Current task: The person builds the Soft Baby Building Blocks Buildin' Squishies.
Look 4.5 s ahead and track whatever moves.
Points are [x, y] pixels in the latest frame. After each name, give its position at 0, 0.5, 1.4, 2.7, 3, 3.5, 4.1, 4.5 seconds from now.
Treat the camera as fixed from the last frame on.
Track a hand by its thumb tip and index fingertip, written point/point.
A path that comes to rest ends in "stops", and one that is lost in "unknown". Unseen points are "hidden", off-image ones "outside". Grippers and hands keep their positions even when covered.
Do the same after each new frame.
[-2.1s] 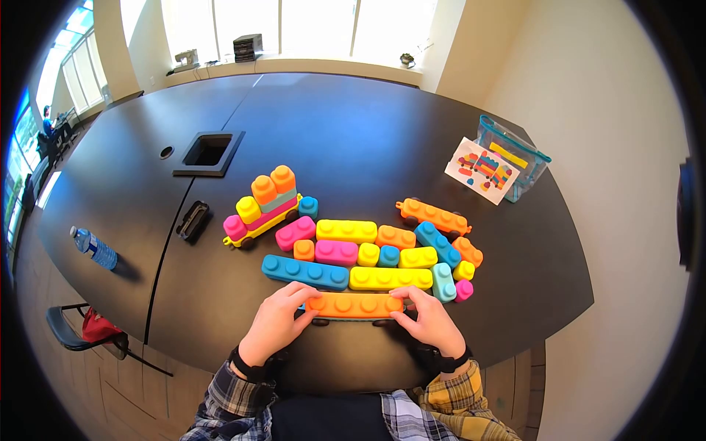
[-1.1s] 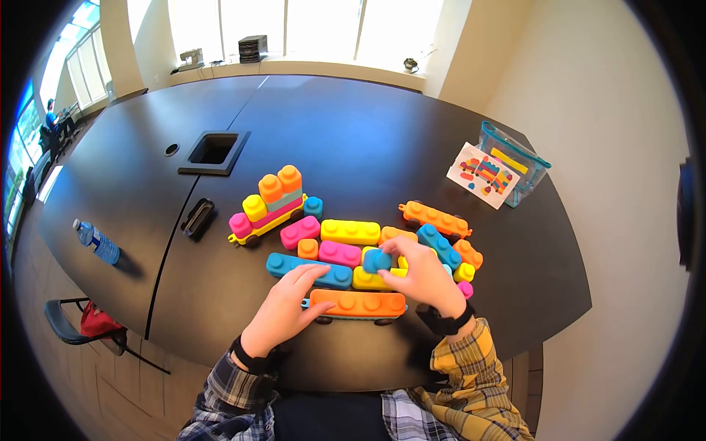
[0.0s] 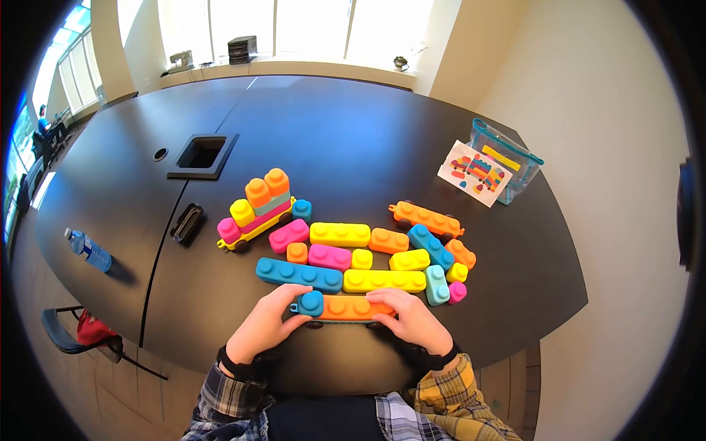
yellow three-stud block: [340, 234] [340, 234] [340, 234] [363, 299] stops
left hand: [310, 315]/[310, 287] [313, 317]/[315, 286] [310, 309]/[310, 291] [311, 306]/[310, 288] [312, 305]/[311, 289] [311, 306]/[311, 289] [309, 306]/[308, 287] [282, 247]/[279, 226]
right hand: [373, 315]/[369, 296] [371, 315]/[368, 296] [382, 247]/[382, 231] [394, 304]/[396, 286] [373, 310]/[373, 289] [371, 313]/[371, 291] [383, 309]/[385, 286] [382, 309]/[384, 286]

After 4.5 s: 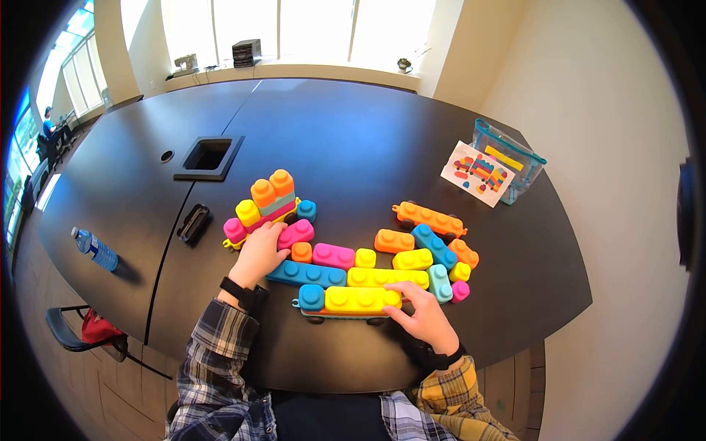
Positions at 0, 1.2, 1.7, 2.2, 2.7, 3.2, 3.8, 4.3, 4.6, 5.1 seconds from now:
pink two-stud block: [295, 234] [322, 293] stops
pink two-stud block: [333, 256] [333, 256] [333, 256] [333, 255] [359, 255] [372, 294] stops
left hand: [287, 247]/[283, 226] [304, 308]/[318, 278] [325, 302]/[315, 274] [315, 300]/[305, 275] [315, 300]/[304, 276] [315, 299]/[304, 277] [317, 299]/[306, 277] [317, 299]/[304, 278] [318, 298]/[305, 277] [309, 299]/[301, 268]
right hand: [385, 307]/[387, 284] [382, 307]/[384, 284] [379, 285]/[382, 265] [346, 259]/[348, 247] [376, 259]/[376, 242] [382, 301]/[379, 278] [379, 305]/[372, 282] [379, 305]/[373, 281] [405, 279]/[407, 260] [403, 281]/[404, 265]

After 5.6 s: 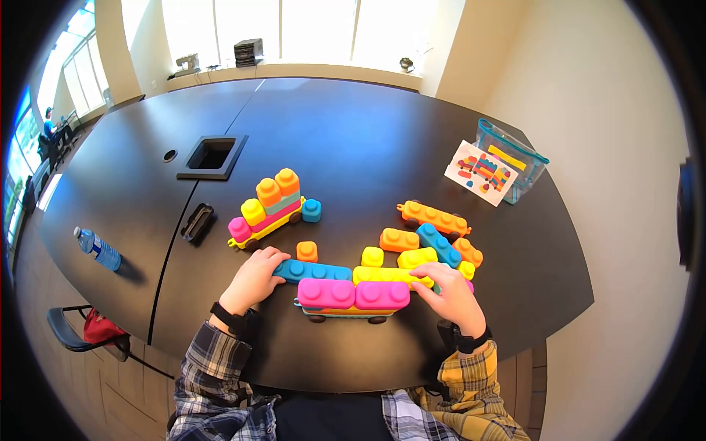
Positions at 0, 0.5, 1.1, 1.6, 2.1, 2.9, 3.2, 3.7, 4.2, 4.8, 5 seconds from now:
light blue wagon with long orange block: [350, 315] [350, 315] [348, 315] [347, 316] [345, 316] [345, 317] [345, 317] [354, 281] [360, 194] [357, 201] [355, 201]
blue one-stud block: hidden hidden hidden hidden hidden hidden hidden [306, 262] [330, 181] [329, 189] [327, 189]
yellow three-stud block: [363, 311] [363, 311] [361, 312] [360, 312] [358, 311] [357, 312] [357, 312] [363, 270] [367, 185] [366, 192] [365, 192]
pink two-stud block: [327, 292] [327, 292] [331, 307] [326, 306] [322, 306] [323, 308] [324, 308] [333, 256] [340, 172] [339, 181] [338, 180]
pink two-stud block: [383, 294] [383, 294] [377, 306] [376, 307] [373, 307] [373, 307] [373, 308] [389, 262] [382, 177] [380, 185] [378, 184]
blue four-stud block: [310, 271] [351, 269] [354, 288] [354, 288] [351, 289] [352, 290] [351, 291] [364, 236] [364, 158] [362, 166] [361, 165]
orange one-stud block: [307, 251] [307, 251] [307, 251] [307, 251] [307, 252] [304, 282] [305, 281] [315, 214] [332, 142] [332, 151] [330, 151]
left hand: [282, 280]/[288, 255] [307, 284]/[313, 249] [320, 302]/[320, 270] [308, 293]/[318, 268] [307, 260]/[309, 239] [305, 298]/[316, 261] [311, 309]/[314, 259] [307, 253]/[311, 222] [327, 171]/[321, 149] [293, 187]/[289, 158] [289, 188]/[288, 161]
right hand: [413, 282]/[415, 271] [399, 288]/[409, 248] [391, 301]/[395, 272] [388, 299]/[393, 272] [387, 300]/[392, 271] [387, 300]/[392, 272] [386, 304]/[393, 268] [399, 263]/[408, 225] [386, 176]/[395, 157] [386, 185]/[393, 168] [386, 185]/[392, 168]

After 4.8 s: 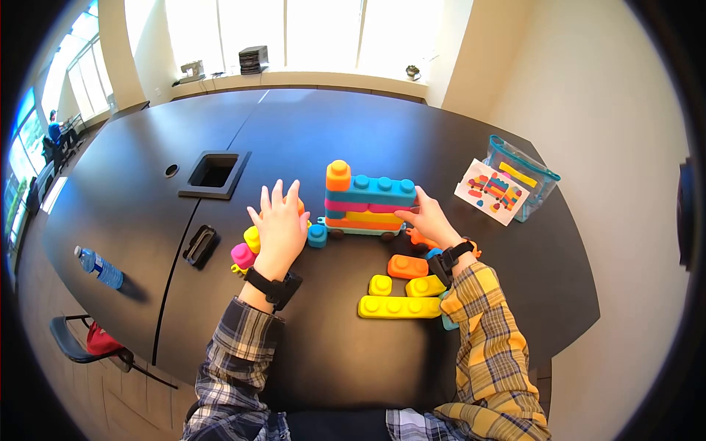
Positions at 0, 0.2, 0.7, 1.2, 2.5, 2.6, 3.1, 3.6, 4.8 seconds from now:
orange wheeled wagon base: [420, 238] [420, 238] [435, 239] [431, 227] [366, 340] [366, 340] [367, 339] [367, 339] [366, 351]
blue three-stud block: [432, 256] [432, 256] [432, 256] [432, 256] [432, 256] [432, 256] [457, 291] [457, 277] [357, 362]
left hand: [298, 212]/[293, 181] [293, 212]/[293, 184] [295, 214]/[287, 186] [309, 288]/[303, 272] [334, 349]/[338, 318] [333, 349]/[338, 317] [334, 349]/[336, 318] [335, 349]/[336, 318] [331, 341]/[333, 324]
right hand: [395, 209]/[402, 191] [394, 209]/[402, 191] [423, 235]/[425, 209] [431, 236]/[428, 210] [397, 347]/[395, 327] [400, 345]/[398, 327] [459, 287]/[466, 274] [464, 273]/[472, 266] [378, 343]/[380, 325]

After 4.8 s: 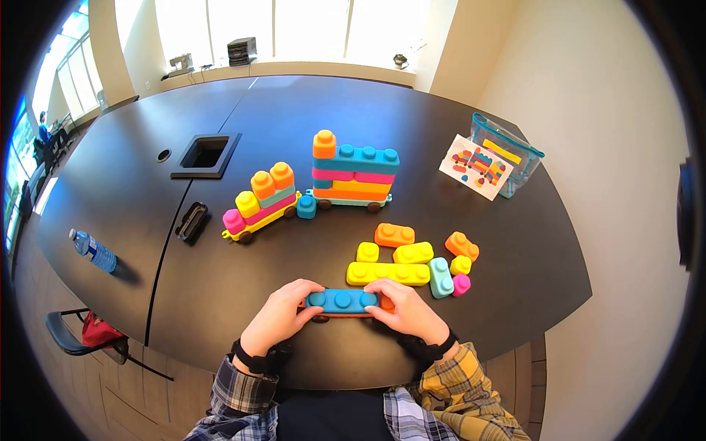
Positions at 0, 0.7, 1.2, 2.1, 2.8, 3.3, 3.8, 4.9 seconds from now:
orange wheeled wagon base: [355, 313] [361, 312] [353, 314] [353, 313] [355, 312] [352, 312] [340, 312] hidden
blue three-stud block: [343, 301] [343, 301] [343, 300] [342, 298] [344, 297] [344, 297] [361, 301] hidden
yellow one-stud block: [367, 252] [370, 246] [390, 300] [388, 298] [391, 297] [390, 299] hidden hidden
orange two-stud block: [395, 235] [395, 235] [395, 235] [395, 235] [395, 235] [359, 268] [332, 294] hidden
left hand: [321, 307]/[322, 288] [327, 308]/[322, 287] [327, 308]/[323, 287] [324, 305]/[322, 284] [326, 306]/[321, 281] [319, 295]/[314, 253] [321, 300]/[323, 277] unknown
right hand: [368, 308]/[368, 289] [373, 251]/[378, 238] [393, 306]/[396, 289] [388, 305]/[392, 287] [408, 232]/[410, 222] [376, 274]/[381, 255] [345, 301]/[349, 279] [470, 247]/[477, 242]

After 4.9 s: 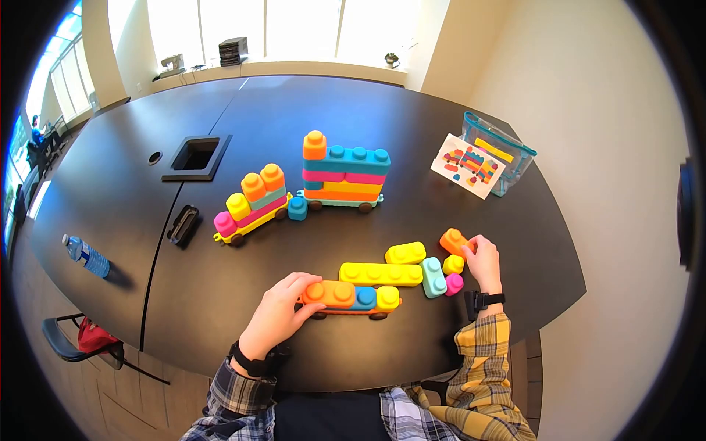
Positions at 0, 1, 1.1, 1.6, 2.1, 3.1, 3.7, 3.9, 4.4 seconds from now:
orange two-stud block: [457, 244] [381, 293] [381, 294] [380, 296] [382, 295] [373, 291] [366, 297] [365, 298] [379, 296]
yellow two-stud block: [405, 254] [405, 254] [405, 254] [405, 254] [405, 253] [334, 285] stops
right hand: [462, 246]/[469, 241] [378, 301]/[377, 278] [378, 301]/[377, 278] [377, 301]/[375, 278] [421, 251]/[421, 237] [350, 291]/[352, 270] [343, 296]/[333, 271] [343, 296]/[334, 274] [381, 272]/[378, 239]

